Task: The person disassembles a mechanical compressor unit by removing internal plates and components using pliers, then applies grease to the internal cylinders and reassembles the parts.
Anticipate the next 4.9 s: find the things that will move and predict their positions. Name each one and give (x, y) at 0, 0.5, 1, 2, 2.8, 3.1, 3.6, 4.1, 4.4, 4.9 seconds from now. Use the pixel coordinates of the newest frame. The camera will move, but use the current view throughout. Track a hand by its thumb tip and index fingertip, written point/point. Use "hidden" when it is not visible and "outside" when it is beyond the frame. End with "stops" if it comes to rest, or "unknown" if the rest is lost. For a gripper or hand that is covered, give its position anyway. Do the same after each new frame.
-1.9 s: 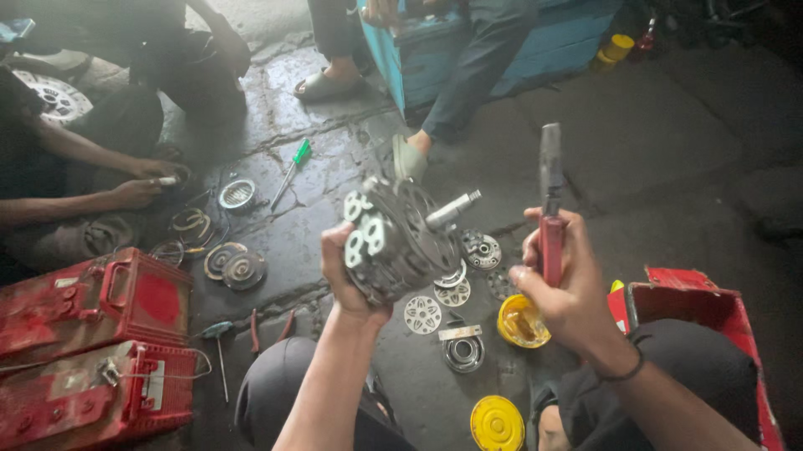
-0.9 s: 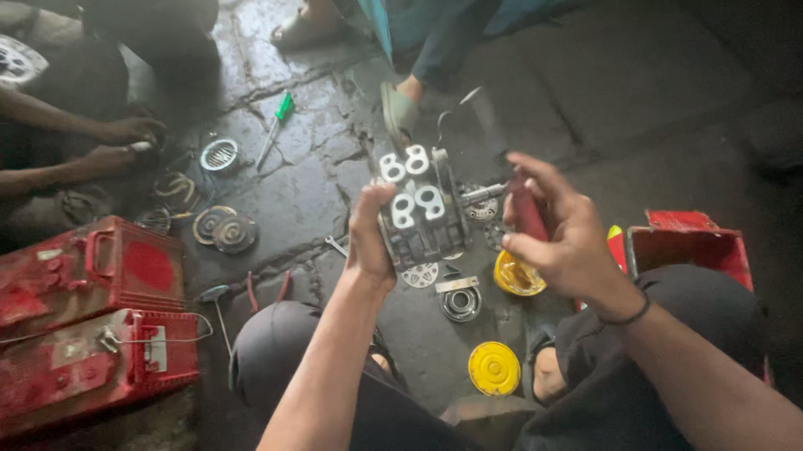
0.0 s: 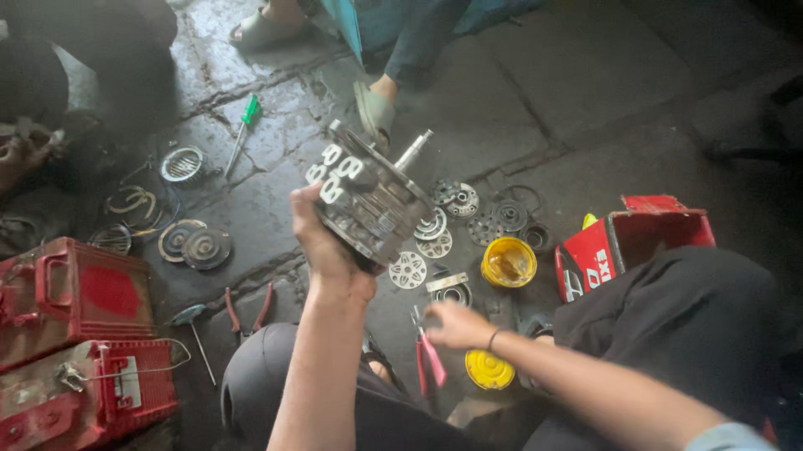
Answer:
metal compressor body with shaft: (369, 200) (435, 233) (467, 193) (492, 192) (489, 192) (453, 213) (358, 208) (190, 209) (306, 222) (314, 225)
red-handled combination pliers: (425, 351) (425, 351) (425, 351) (425, 351) (425, 351) (425, 351) (425, 351) (425, 351) (425, 351) (394, 278)
left hand: (309, 183)/(353, 172) (394, 178)/(441, 194) (432, 186)/(432, 198) (452, 218)/(440, 195) (424, 184)/(443, 199) (402, 188)/(446, 181) (291, 189)/(370, 161) (240, 225)/(306, 184) (232, 243)/(281, 198) (223, 240)/(262, 197)
right hand: (427, 336)/(424, 312) (482, 216)/(437, 221) (501, 170)/(464, 186) (486, 176)/(460, 181) (521, 164)/(486, 169) (500, 172)/(471, 180) (583, 116)/(502, 150) (431, 238)/(443, 238) (429, 364)/(445, 360) (424, 340)/(432, 342)

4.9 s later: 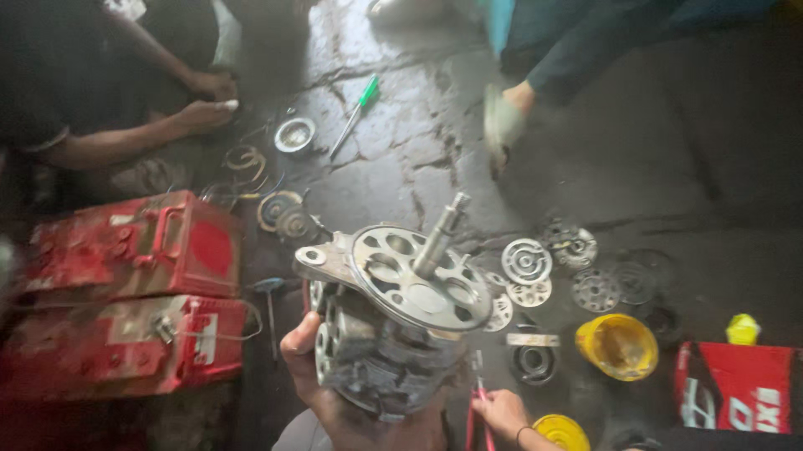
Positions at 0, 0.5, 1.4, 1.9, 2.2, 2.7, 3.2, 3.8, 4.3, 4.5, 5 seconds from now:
metal compressor body with shaft: (395, 319) (471, 318) (518, 337) (504, 332) (510, 340) (511, 342) (509, 356) (526, 388) (517, 357) (516, 356) (505, 343)
red-handled combination pliers: (479, 398) outside hidden hidden hidden outside hidden hidden hidden hidden outside
left hand: (286, 323)/(340, 272) (377, 281)/(475, 264) (438, 296)/(520, 291) (436, 294)/(509, 289) (441, 297)/(517, 292) (441, 305)/(515, 304) (441, 307)/(525, 301) (465, 318)/(564, 357) (446, 304)/(539, 309) (439, 314)/(526, 306) (446, 336)/(480, 271)
right hand: (472, 402)/(479, 404) (631, 281)/(591, 242) (622, 380)/(610, 369) (630, 381)/(614, 378) (628, 382)/(619, 366) (625, 367)/(655, 324) (691, 391)/(670, 325) (737, 404)/(739, 358) (697, 378)/(684, 319) (682, 369)/(676, 318) (656, 369)/(630, 317)

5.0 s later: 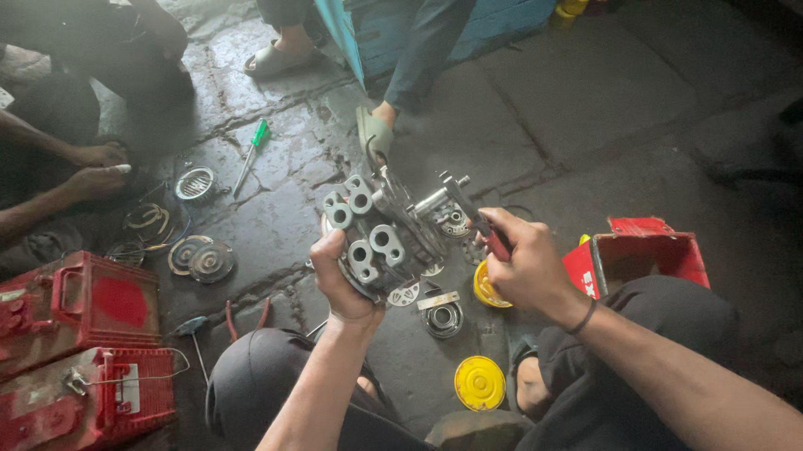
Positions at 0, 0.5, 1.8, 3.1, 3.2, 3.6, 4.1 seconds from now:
metal compressor body with shaft: (379, 238) (384, 249) (371, 245) (315, 253) (330, 244) hidden hidden
red-handled combination pliers: (486, 231) (489, 237) (503, 265) (701, 197) (668, 229) (575, 258) (420, 267)
left hand: (333, 234)/(357, 197) (324, 229)/(373, 209) (315, 231)/(359, 215) (426, 241)/(447, 235) (469, 260)/(483, 260) (546, 361)/(533, 362) (573, 410)/(551, 396)
right hand: (495, 250)/(472, 219) (499, 249)/(481, 212) (481, 278)/(469, 272) (635, 233)/(715, 172) (623, 265)/(696, 207) (566, 289)/(599, 244) (637, 378)/(657, 336)

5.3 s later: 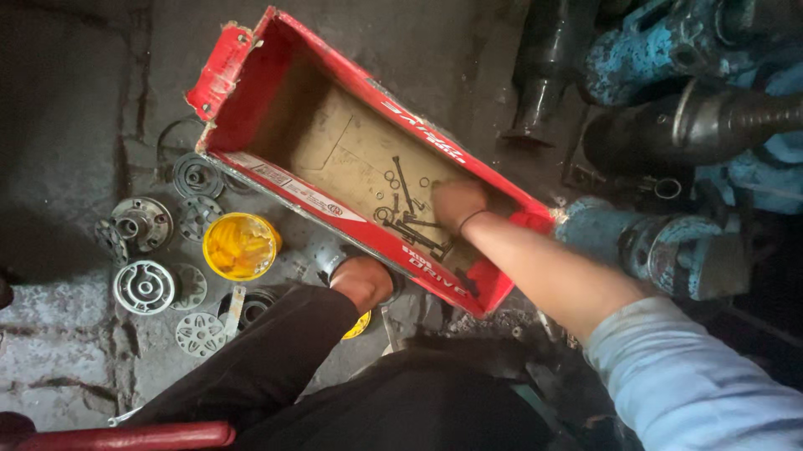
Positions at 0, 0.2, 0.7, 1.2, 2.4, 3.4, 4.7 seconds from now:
red-handled combination pliers: (113, 438) (114, 431) (109, 437) (154, 423) outside outside outside
left hand: (402, 265)/(386, 256) (404, 263)/(387, 254) (385, 258)/(379, 251) outside/(4, 450) outside outside outside
right hand: (442, 209)/(443, 204) (426, 219)/(427, 215) (425, 202)/(425, 197) (408, 216)/(412, 215) unknown

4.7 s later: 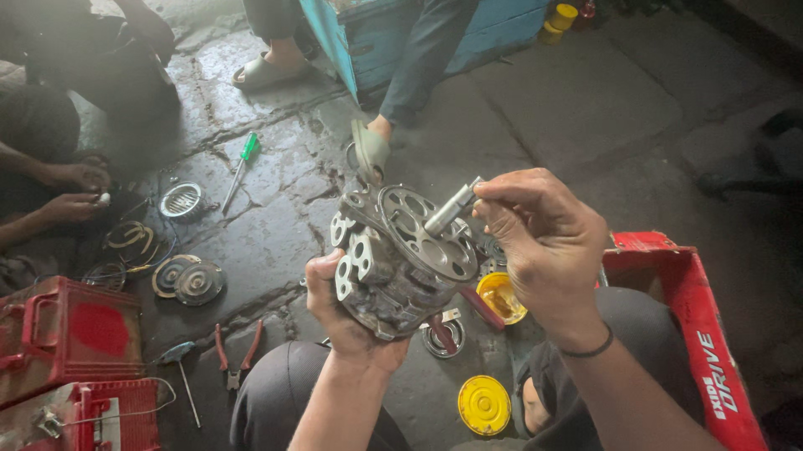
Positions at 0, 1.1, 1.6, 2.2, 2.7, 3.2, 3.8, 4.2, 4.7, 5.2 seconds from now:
red-handled combination pliers: (467, 308) (469, 308) (477, 315) (476, 317) (472, 314) (451, 316) (435, 318) (435, 324) (439, 329) (446, 330)
small metal bolt: (474, 195) (482, 189) (478, 196) (476, 202) (479, 201) (480, 198) (483, 202) (486, 207) (484, 199) (484, 198)
left hand: (330, 251)/(391, 225) (333, 255)/(383, 229) (341, 254)/(403, 233) (342, 255)/(407, 231) (340, 253)/(396, 229) (346, 254)/(389, 228) (360, 255)/(382, 223) (365, 254)/(389, 225) (353, 245)/(399, 229) (352, 249)/(410, 234)
right hand: (480, 207)/(482, 195) (487, 200)/(493, 193) (485, 210)/(485, 195) (479, 210)/(484, 196) (488, 196)/(490, 188) (486, 204)/(484, 191) (485, 214)/(492, 202) (488, 217)/(495, 208) (488, 209)/(490, 198) (491, 210)/(492, 205)

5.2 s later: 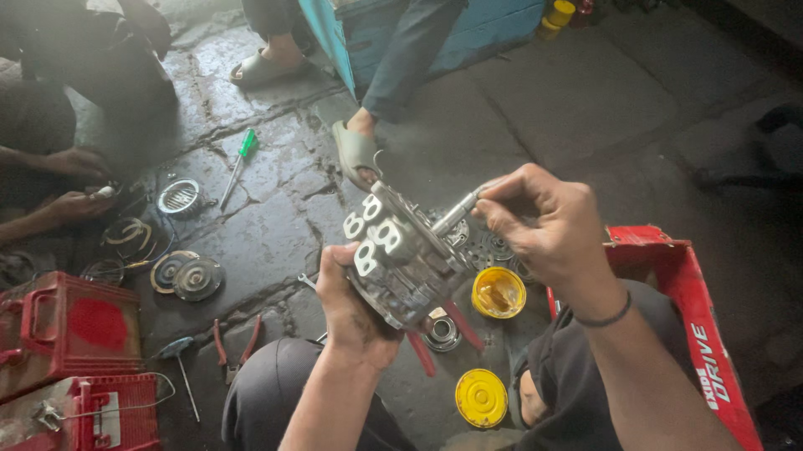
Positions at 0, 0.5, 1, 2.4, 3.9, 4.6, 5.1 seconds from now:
left hand: (347, 246)/(405, 231) (343, 246)/(403, 230) (337, 244)/(402, 230) (335, 240)/(396, 229) (360, 245)/(394, 232) (377, 251)/(377, 236) (383, 254)/(381, 233)
right hand: (485, 206)/(486, 201) (479, 205)/(483, 189) (476, 201)/(478, 195) (470, 202)/(472, 190) (481, 205)/(496, 186) (484, 207)/(499, 194) (485, 206)/(499, 201)

